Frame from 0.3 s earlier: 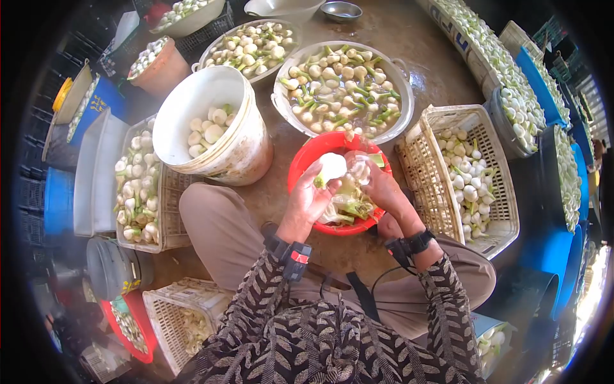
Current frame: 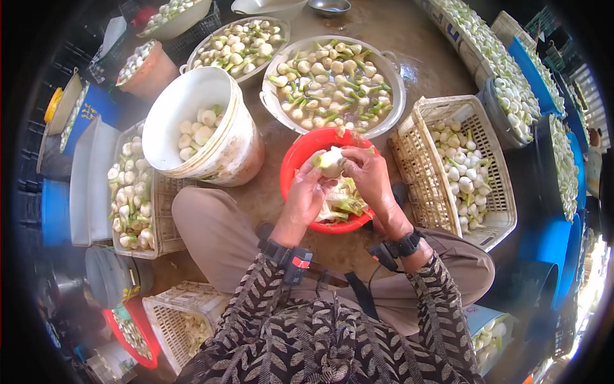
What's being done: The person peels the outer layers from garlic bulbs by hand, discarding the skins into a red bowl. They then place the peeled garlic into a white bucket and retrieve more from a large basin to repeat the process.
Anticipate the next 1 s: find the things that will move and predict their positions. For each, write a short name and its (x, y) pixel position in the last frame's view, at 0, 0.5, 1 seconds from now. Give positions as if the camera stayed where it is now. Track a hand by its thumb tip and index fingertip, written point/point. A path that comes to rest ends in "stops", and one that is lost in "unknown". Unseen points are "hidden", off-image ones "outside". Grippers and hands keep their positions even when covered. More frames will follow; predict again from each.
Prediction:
white garlic bulb with green stem: (330, 162) (330, 167) (349, 165)
left hand: (320, 163)/(325, 148) (335, 177)/(332, 150) (341, 174)/(337, 180)
right hand: (343, 161)/(341, 154) (342, 169)/(338, 151) (362, 157)/(357, 156)

